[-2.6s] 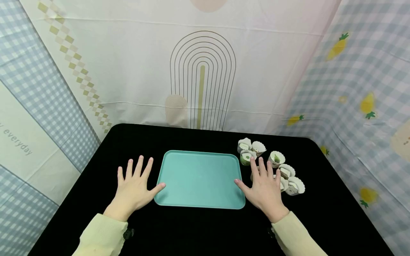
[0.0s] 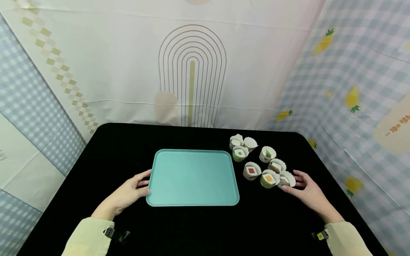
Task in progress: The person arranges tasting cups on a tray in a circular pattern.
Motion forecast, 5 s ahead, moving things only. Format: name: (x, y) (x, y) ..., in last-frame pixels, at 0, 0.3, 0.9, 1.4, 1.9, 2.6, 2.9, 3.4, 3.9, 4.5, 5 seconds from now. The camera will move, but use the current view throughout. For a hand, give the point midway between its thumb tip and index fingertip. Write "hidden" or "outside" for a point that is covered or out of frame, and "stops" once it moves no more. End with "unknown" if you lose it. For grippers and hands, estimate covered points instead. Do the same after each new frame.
white paper cup with yellow sample: (286, 181) (287, 181) (287, 181) (295, 177) (267, 163) (226, 159) (217, 158) (206, 158) (201, 157) (198, 154) (197, 155)
right hand: (291, 177) (287, 180) (285, 180) (293, 176) (265, 163) (224, 159) (215, 159) (205, 160) (201, 159) (200, 156) (202, 154)

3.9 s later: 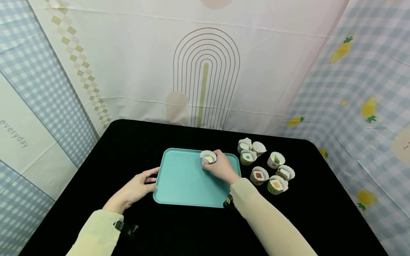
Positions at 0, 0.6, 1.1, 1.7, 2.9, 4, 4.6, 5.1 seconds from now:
right hand: (208, 160) (207, 157) (209, 155) (230, 157) (288, 179) (276, 186) (275, 187) (282, 186)

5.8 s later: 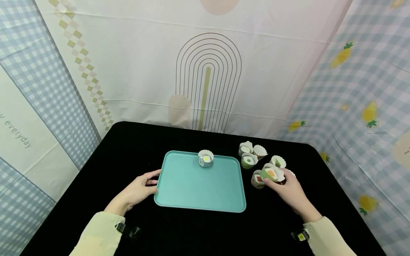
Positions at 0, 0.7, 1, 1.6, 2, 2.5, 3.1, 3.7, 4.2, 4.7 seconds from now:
green paper cup with orange sample: (272, 174) (242, 165) (230, 164) (221, 167) stops
right hand: (269, 173) (239, 165) (228, 165) (220, 169) (220, 168) (221, 167) (227, 165) (253, 164) (263, 170) (260, 177)

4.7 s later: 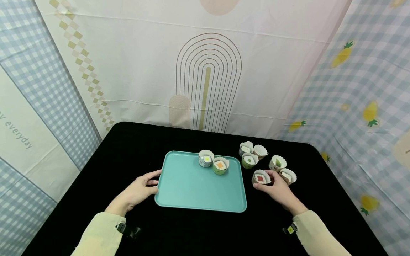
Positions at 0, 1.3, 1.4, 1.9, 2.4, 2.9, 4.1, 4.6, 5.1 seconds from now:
paper cup with red sample: (261, 178) (261, 177) (262, 177) (251, 175) (233, 179) (228, 180) stops
right hand: (261, 176) (260, 178) (260, 178) (248, 176) (231, 180) (227, 181) (241, 176) (268, 171) (285, 170)

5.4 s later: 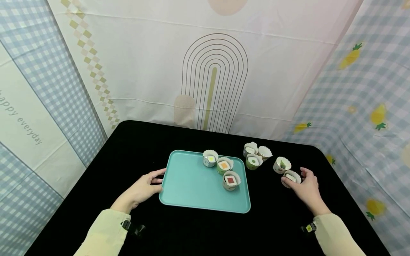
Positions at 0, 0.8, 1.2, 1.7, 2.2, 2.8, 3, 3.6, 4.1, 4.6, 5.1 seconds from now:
brown paper cup with white sample: (291, 179) (291, 179) (291, 180) (292, 181) (281, 180) (260, 185) (257, 186) (242, 195) (234, 200) (233, 198) (225, 197)
right hand: (294, 173) (289, 180) (289, 180) (289, 181) (279, 179) (258, 184) (253, 186) (239, 196) (232, 201) (235, 202) (228, 201)

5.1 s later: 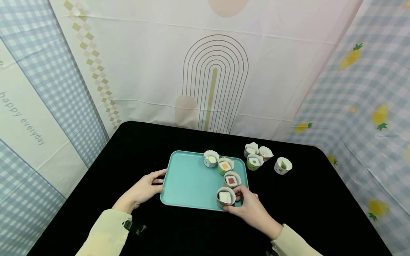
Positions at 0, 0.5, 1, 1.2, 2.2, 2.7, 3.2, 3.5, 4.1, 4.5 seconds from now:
right hand: (229, 201) (230, 199) (248, 189) (259, 182) (288, 165) (283, 165) (280, 166) (281, 166) (282, 166) (287, 170)

